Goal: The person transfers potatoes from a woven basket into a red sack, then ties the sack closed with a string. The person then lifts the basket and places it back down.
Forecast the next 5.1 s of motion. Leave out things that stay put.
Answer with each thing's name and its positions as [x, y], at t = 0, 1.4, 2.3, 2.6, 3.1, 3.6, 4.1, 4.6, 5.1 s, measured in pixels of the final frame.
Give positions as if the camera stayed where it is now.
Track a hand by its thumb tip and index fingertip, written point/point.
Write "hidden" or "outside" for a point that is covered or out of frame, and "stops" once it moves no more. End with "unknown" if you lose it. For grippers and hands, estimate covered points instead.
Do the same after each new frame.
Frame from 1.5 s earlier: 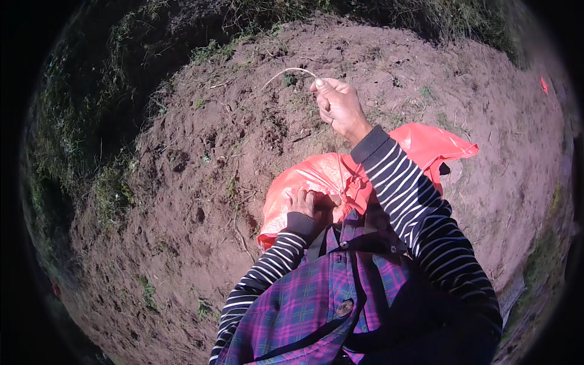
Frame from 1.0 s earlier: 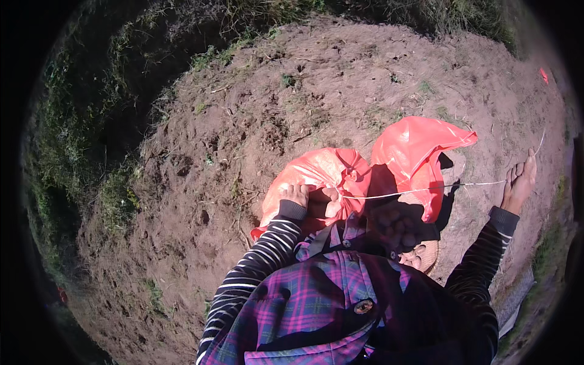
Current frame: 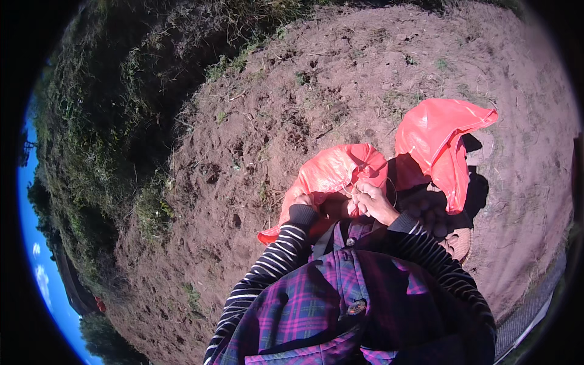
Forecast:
red potato sack: [330, 175] [333, 177] [328, 172] [310, 189] [318, 195] [320, 202] [322, 199] [318, 202] [314, 201]
white string: [351, 192] [392, 189] [298, 207] [246, 283] [334, 196] [377, 146] [398, 136] [328, 200] [329, 196]
left hand: [314, 204]/[310, 203] [307, 205]/[303, 203] [279, 223]/[277, 226] [179, 324]/[189, 324] [343, 229]/[339, 222] [340, 237]/[341, 238] [344, 238]/[345, 235] [347, 240]/[348, 234] [338, 252]/[335, 246]
right hand: [357, 193]/[353, 196] [319, 203]/[320, 205] [308, 211]/[301, 197] [312, 249]/[315, 248] [344, 196]/[353, 211] [417, 68]/[406, 66] [443, 58]/[431, 52] [340, 190]/[336, 190] [331, 231]/[333, 236]

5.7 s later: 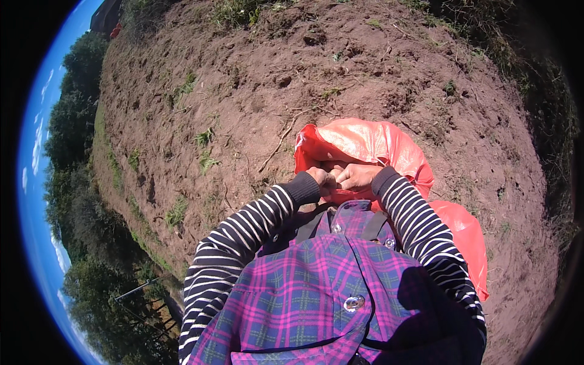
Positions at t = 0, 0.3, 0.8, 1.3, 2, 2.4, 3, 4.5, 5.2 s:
white string: [383, 164] [383, 164] [382, 164] [383, 165] [385, 168] [391, 171] [394, 174] [402, 181] [397, 176]
left hand: [326, 194]/[333, 189] [327, 193]/[333, 187] [329, 189]/[334, 188] [329, 191]/[333, 189] [325, 191]/[328, 188] [327, 191]/[331, 189] [323, 201]/[322, 192] [329, 205]/[330, 203] [325, 203]/[325, 198]
right hand: [342, 190]/[350, 187] [339, 189]/[349, 186] [334, 188]/[345, 191] [336, 190]/[346, 191] [335, 189]/[333, 190] [336, 191]/[336, 195] [336, 182]/[335, 185] [340, 177]/[341, 173] [334, 200]/[344, 196]

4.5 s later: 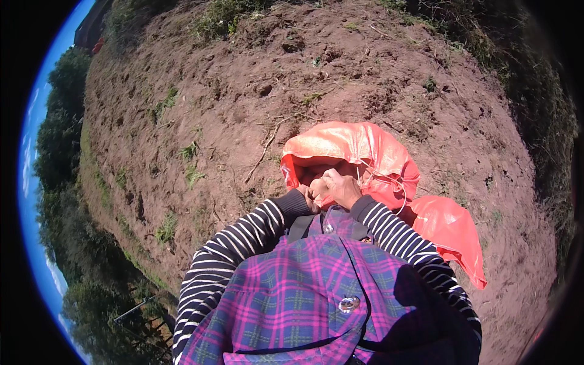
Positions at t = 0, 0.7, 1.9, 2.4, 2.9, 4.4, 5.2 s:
red potato sack: [352, 159] [345, 158] [352, 163] [334, 161] [359, 154] [308, 131] [309, 139]
white string: [388, 180] [382, 175] [217, 211] [316, 69] [369, 214] [356, 59] [310, 72]
left hand: [317, 210]/[318, 207] [313, 208]/[312, 203] [140, 217]/[148, 225] [305, 176]/[306, 173] [354, 160]/[352, 170] [292, 146]/[284, 130] [295, 156]/[298, 150]
right hand: [325, 181]/[326, 177] [321, 205]/[331, 200] [290, 213]/[282, 199] [336, 99]/[333, 106] [353, 222]/[350, 219] [357, 87]/[348, 92] [319, 83]/[315, 90]

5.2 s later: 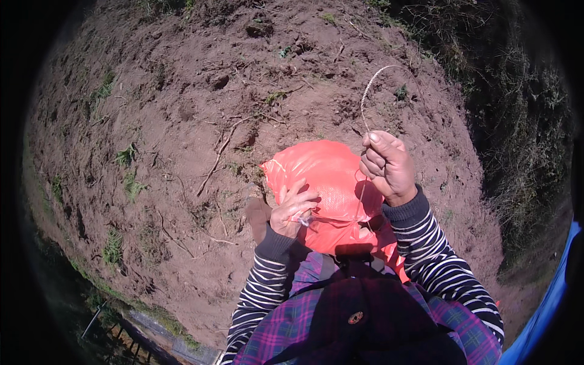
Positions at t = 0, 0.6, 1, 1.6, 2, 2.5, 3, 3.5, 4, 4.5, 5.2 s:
red potato sack: [327, 190] [297, 149] [284, 169] [322, 165] [346, 185] [365, 207] [357, 204] [358, 199] [351, 150] [342, 178] [361, 207]
white string: [364, 114] [327, 69] [287, 108] [300, 197] [298, 198] [308, 198] [319, 264] [354, 226] [279, 87] [282, 208] [314, 200]
left hand: [312, 214]/[309, 200] [301, 150]/[308, 172] [329, 189]/[329, 203] [365, 183]/[359, 174] [284, 266]/[302, 249] [334, 185]/[337, 185] [304, 144]/[305, 152] [302, 158]/[301, 174] [336, 214]/[331, 215] [314, 233]/[312, 233] [329, 192]/[331, 187]
right hand: [377, 137]/[369, 146] [343, 80]/[336, 87] [297, 124]/[297, 130] [262, 210]/[265, 212] [250, 208]/[253, 203] [267, 241]/[270, 234] [313, 294]/[303, 293] [415, 242]/[411, 243] [287, 93]/[283, 98] [214, 197]/[218, 202] [254, 256]/[258, 255]

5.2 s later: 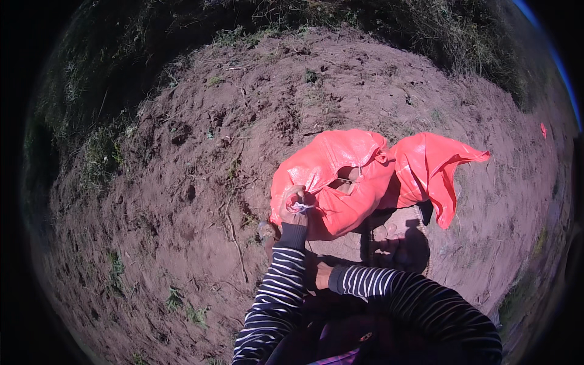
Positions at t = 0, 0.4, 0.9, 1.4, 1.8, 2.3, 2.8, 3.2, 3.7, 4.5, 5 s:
red potato sack: [333, 181] [338, 177] [340, 180] [330, 174] [332, 174] [345, 158] [324, 173] [329, 170] [351, 173] [343, 180] [345, 180]
white string: [304, 208] [324, 231] [342, 226] [336, 195] [351, 169] [332, 192] [323, 182] [310, 183] [283, 169] [307, 150] [313, 171]
left hand: [301, 193]/[301, 189] [268, 183]/[273, 185] [282, 179]/[280, 178] [309, 199]/[311, 194] [299, 210]/[299, 207] [315, 199]/[300, 200] [299, 202]/[302, 201] [301, 208]/[306, 194] [298, 202]/[296, 195] [292, 201]/[292, 202] [292, 198]/[294, 200]
right hand: [300, 282]/[303, 279] [348, 241]/[341, 248] [382, 213]/[378, 223] [379, 158]/[372, 166] [373, 169]/[366, 176] [355, 151]/[351, 160] [341, 133]/[337, 138] [306, 125]/[304, 131] [308, 134]/[314, 136] [294, 208]/[298, 211] [297, 200]/[294, 207]

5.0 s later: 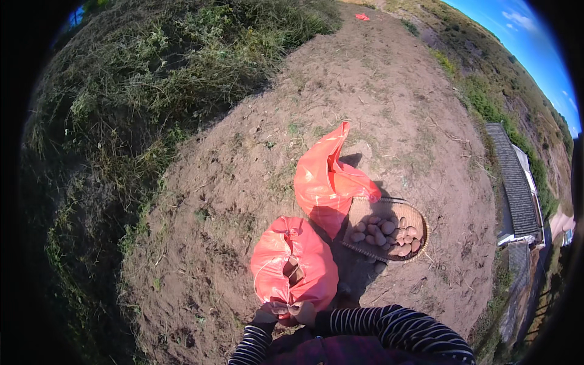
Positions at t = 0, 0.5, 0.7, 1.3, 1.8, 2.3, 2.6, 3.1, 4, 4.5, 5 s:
red potato sack: [294, 265] [288, 269] [286, 269] [290, 271] [291, 269] [293, 269] [294, 268] [293, 261] [294, 264] [297, 264] [306, 265]
white string: [274, 283] [274, 289] [278, 294] [294, 301] [294, 309] [293, 306] [255, 306] stops
left hand: [285, 308]/[287, 307] [289, 306]/[291, 305] [287, 306]/[290, 305] [291, 299]/[288, 305] [288, 301]/[283, 306] [278, 278]/[262, 273] [290, 267]/[273, 258] [287, 263]/[272, 252] [297, 277]/[296, 277] [314, 273]/[312, 257] [301, 274]/[303, 257]
right hand: [288, 307]/[292, 311] [294, 307]/[299, 310] [293, 303]/[301, 310] [302, 331]/[307, 326] [300, 324]/[303, 327] [298, 329]/[301, 328] [309, 309]/[312, 312] [307, 296]/[315, 299] [308, 300]/[316, 302] [306, 305]/[307, 307] [395, 298]/[398, 301]

